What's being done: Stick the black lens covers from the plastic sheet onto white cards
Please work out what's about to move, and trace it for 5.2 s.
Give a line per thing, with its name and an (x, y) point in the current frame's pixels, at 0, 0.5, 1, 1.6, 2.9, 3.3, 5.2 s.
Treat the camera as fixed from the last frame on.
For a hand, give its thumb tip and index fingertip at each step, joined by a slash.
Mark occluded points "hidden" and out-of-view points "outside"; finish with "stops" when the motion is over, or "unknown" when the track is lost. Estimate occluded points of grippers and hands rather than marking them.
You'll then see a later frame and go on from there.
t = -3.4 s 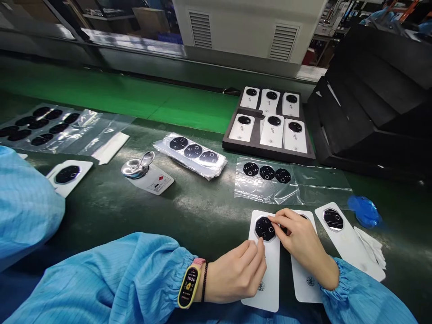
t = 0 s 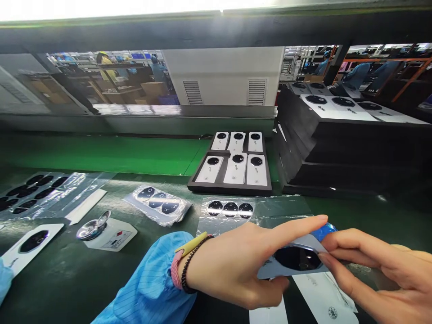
white card with black lens cover: (287, 263) (296, 261) (278, 257) (280, 266) (281, 265) (289, 247) (260, 317)
left hand: (285, 278)/(322, 217) (295, 248)/(308, 267) (294, 215)/(300, 229) (298, 220)/(303, 234) (286, 259)/(292, 246) (285, 246)/(297, 230) (254, 289)/(231, 239)

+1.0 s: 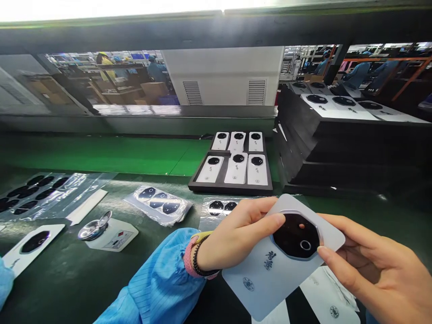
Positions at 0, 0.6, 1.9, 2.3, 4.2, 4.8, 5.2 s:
white card with black lens cover: (280, 257) (282, 266) (283, 264) (291, 247) (262, 316) (258, 267) (258, 267)
white card with black lens cover: (324, 296) (324, 296) (324, 296) (324, 296) hidden (269, 314) (268, 312)
left hand: (296, 215)/(302, 228) (301, 219)/(305, 234) (288, 258)/(294, 246) (287, 245)/(299, 229) (255, 289)/(232, 239) (238, 303)/(226, 249) (236, 304)/(225, 252)
right hand: (313, 243)/(296, 221) (315, 235)/(289, 216) (310, 217)/(300, 230) (330, 220)/(302, 231) unknown

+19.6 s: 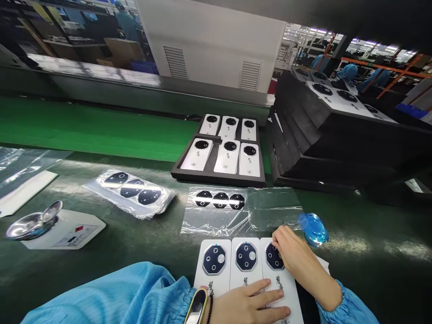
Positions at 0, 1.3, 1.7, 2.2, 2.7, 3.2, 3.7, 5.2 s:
blue protective film: (275, 256) (275, 256) (275, 256) (275, 256) (287, 279) (312, 229) stops
left hand: outside/(290, 323) outside outside outside outside stops
right hand: (276, 234)/(274, 247) (280, 240)/(274, 252) (280, 239)/(276, 253) (282, 248)/(277, 261) (302, 281)/(302, 294) (320, 224)/(323, 231) (323, 222)/(319, 225) (275, 237)/(274, 242)

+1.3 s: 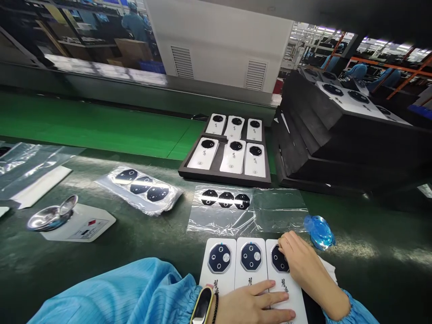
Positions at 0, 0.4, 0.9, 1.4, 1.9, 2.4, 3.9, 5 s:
blue protective film: (280, 258) (280, 258) (281, 257) (293, 281) (319, 232) (319, 231) (320, 232) hidden
right hand: (286, 241)/(280, 253) (286, 241)/(281, 254) (288, 250)/(283, 263) (309, 284)/(308, 297) (327, 227)/(330, 235) (330, 225)/(325, 228) (281, 238)/(279, 243) (279, 234)/(275, 237)

